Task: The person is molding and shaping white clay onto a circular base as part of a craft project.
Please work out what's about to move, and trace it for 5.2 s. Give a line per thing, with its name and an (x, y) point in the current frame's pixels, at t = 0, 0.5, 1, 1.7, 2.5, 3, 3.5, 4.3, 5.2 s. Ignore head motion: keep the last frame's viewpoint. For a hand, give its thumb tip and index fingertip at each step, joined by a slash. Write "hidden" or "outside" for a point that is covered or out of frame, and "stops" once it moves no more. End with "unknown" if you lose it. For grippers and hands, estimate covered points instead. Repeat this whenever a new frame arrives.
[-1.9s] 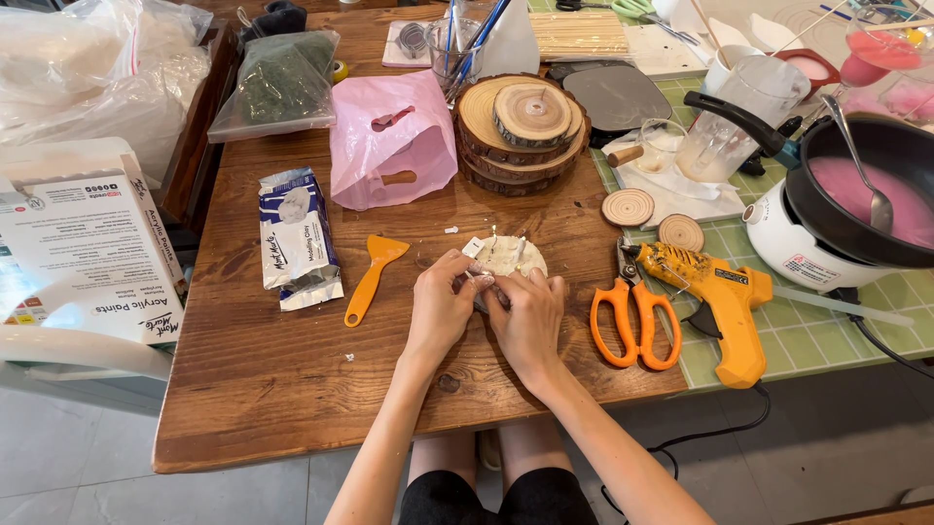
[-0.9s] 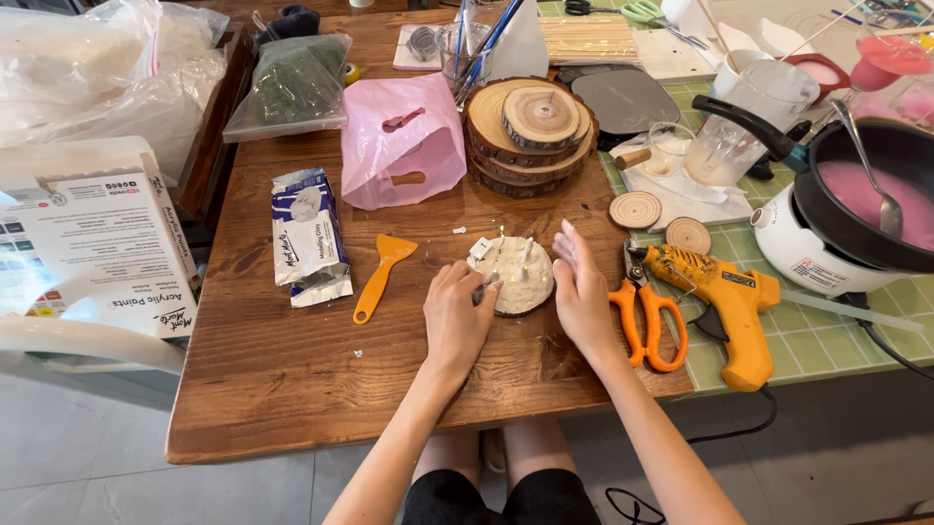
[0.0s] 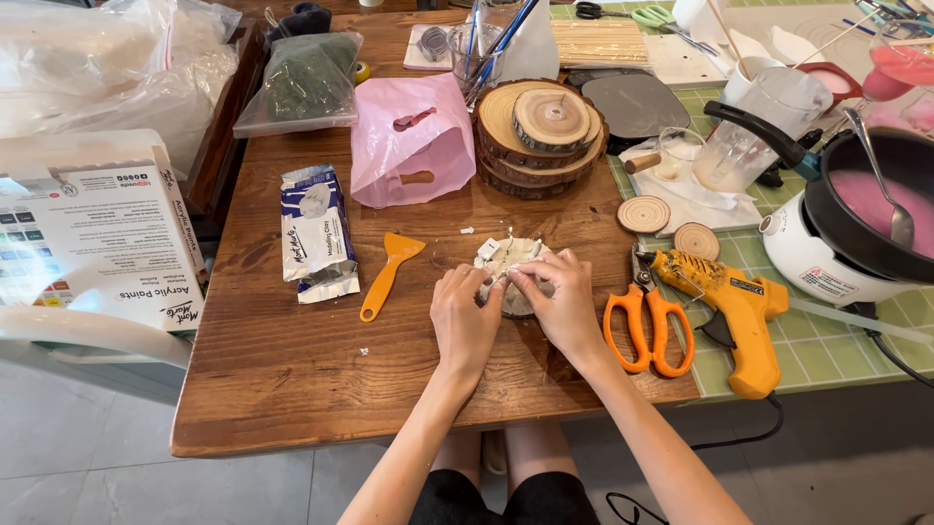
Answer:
round wood base covered in white clay with small lights: (517, 277) (515, 277) (514, 277) (501, 289) (499, 295) (497, 298) (499, 294) (496, 302) (495, 304)
left hand: (499, 285)/(489, 277) (500, 285)/(487, 272) (505, 285)/(487, 270) (445, 288)/(461, 249) (490, 272)/(481, 257) (485, 273)/(470, 243) (458, 290)/(476, 276) (449, 303)/(469, 287) (458, 295)/(480, 276)
right hand: (512, 278)/(517, 275) (511, 279)/(514, 275) (533, 272)/(525, 265) (572, 325)/(583, 289) (509, 245)/(491, 237) (495, 265)/(486, 254) (493, 264)/(484, 255) (490, 271)/(483, 258) (489, 270)/(482, 263)

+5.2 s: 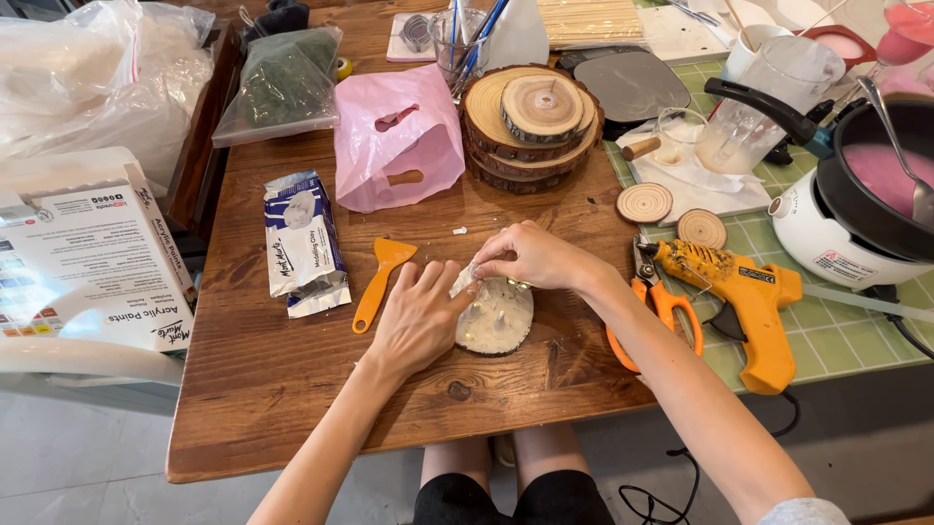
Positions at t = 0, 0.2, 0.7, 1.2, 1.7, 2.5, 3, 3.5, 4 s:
left hand: (449, 303)/(471, 282) (455, 303)/(476, 288) (452, 315)/(475, 290) (435, 293)/(448, 274) (458, 303)/(458, 290) (462, 296)/(462, 285) (477, 290)/(465, 279) (474, 285)/(462, 279) (475, 285)/(467, 273)

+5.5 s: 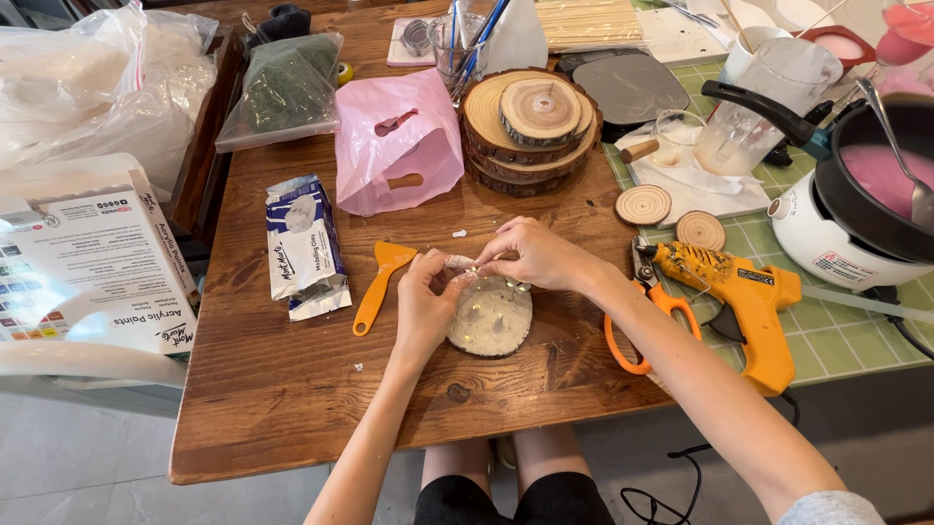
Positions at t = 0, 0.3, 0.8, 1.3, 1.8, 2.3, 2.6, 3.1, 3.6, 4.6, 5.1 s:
left hand: (468, 279)/(462, 271) (467, 280)/(462, 263) (468, 279)/(465, 264) (469, 281)/(461, 276) (467, 280)/(456, 274) (465, 280)/(457, 275) (466, 278)/(459, 276) (466, 280)/(461, 275) (461, 278)/(458, 266) (476, 277)/(474, 267) (471, 281)/(480, 263)
right hand: (485, 275)/(478, 265) (485, 274)/(479, 267) (486, 275)/(478, 266) (484, 272)/(476, 264) (485, 274)/(484, 268) (483, 269)/(470, 262) (481, 273)/(471, 264) (482, 276)/(476, 267) (486, 273)/(477, 262) (486, 271)/(473, 261) (505, 241)/(490, 234)

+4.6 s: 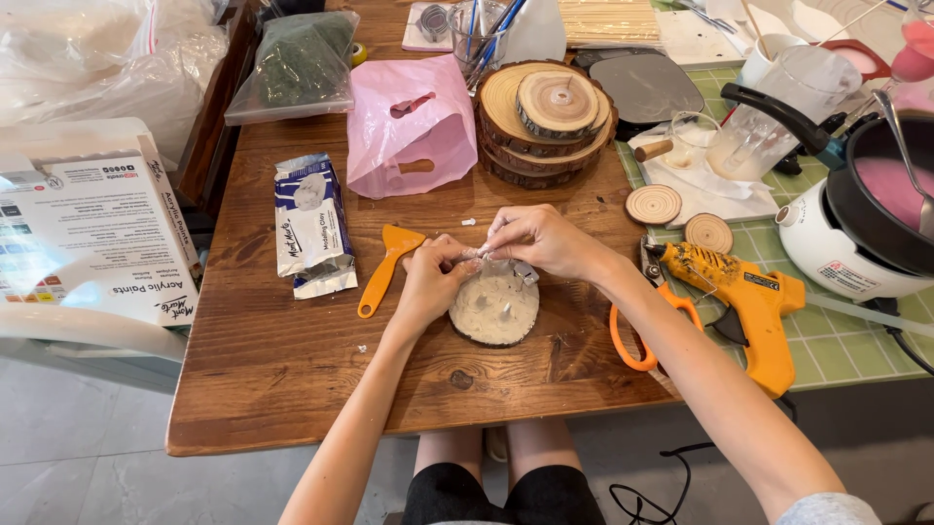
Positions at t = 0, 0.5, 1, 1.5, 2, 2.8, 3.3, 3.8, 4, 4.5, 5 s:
left hand: (481, 266)/(480, 257) (477, 270)/(487, 253) (476, 269)/(490, 254) (471, 256)/(479, 247) (467, 247)/(471, 244) (467, 248)/(472, 245) (468, 254)/(470, 243) (471, 256)/(469, 245) (476, 259)/(468, 237) (478, 256)/(466, 248) (468, 265)/(469, 251)
right hand: (493, 260)/(481, 250) (515, 231)/(499, 223) (589, 276)/(563, 275) (569, 254)/(541, 273) (488, 260)/(496, 242) (489, 263)/(485, 246) (492, 258)/(484, 247) (494, 259)/(479, 242) (500, 258)/(485, 239) (537, 251)/(522, 234) (533, 261)/(517, 254)

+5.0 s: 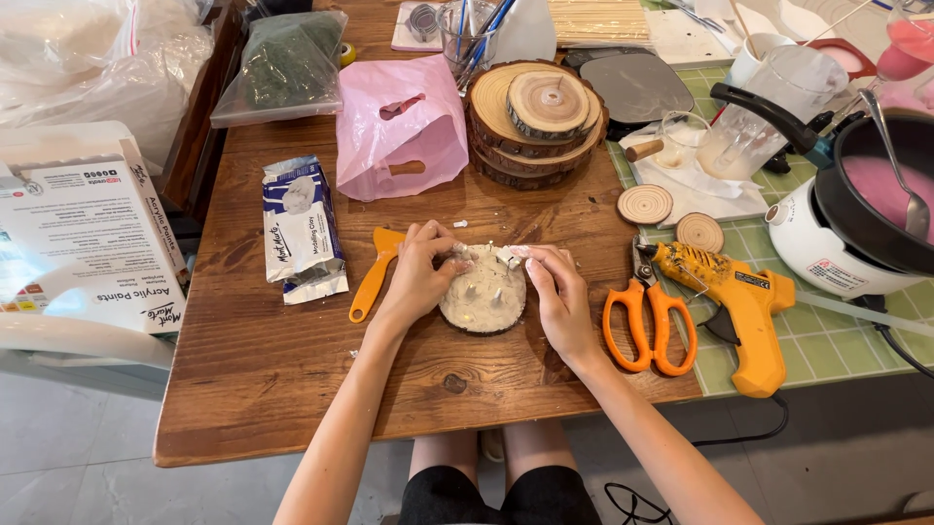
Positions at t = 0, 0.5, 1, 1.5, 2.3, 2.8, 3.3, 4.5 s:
left hand: (464, 268)/(465, 254) (459, 272)/(465, 238) (474, 274)/(449, 248) (464, 279)/(444, 244) (463, 282)/(447, 241) (476, 278)/(450, 241) (461, 281)/(447, 244) (452, 279)/(449, 254)
right hand: (530, 264)/(513, 257) (525, 226)/(517, 205) (484, 233)/(459, 222) (483, 275)/(455, 236) (481, 275)/(458, 213) (480, 273)/(460, 225) (472, 264)/(459, 224) (471, 268)/(459, 227)

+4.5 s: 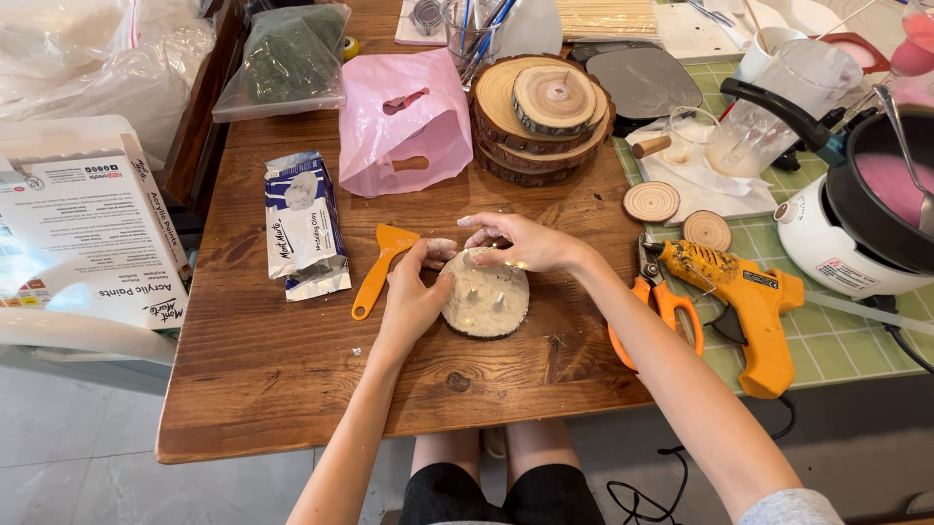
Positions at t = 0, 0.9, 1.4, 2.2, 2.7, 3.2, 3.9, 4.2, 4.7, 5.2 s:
round wood base covered in white clay with small lights: (485, 293) (485, 292) (484, 292) (482, 294) (483, 294) (480, 295) (501, 291) (502, 282) (506, 277) (506, 273)
left hand: (452, 275)/(449, 250) (463, 271)/(449, 246) (457, 270)/(446, 240) (459, 270)/(449, 243) (462, 270)/(460, 259) (442, 267)/(446, 250) (455, 282)/(451, 250) (463, 286)/(459, 244) (479, 291)/(468, 268) (482, 286)/(474, 269)
right hand: (472, 264)/(459, 221) (479, 270)/(459, 218) (482, 268)/(461, 216) (475, 273)/(459, 221) (473, 269)/(461, 218) (509, 249)/(495, 208) (570, 257)/(567, 226) (576, 238)/(561, 212) (552, 271)/(545, 267) (515, 286)/(520, 268)

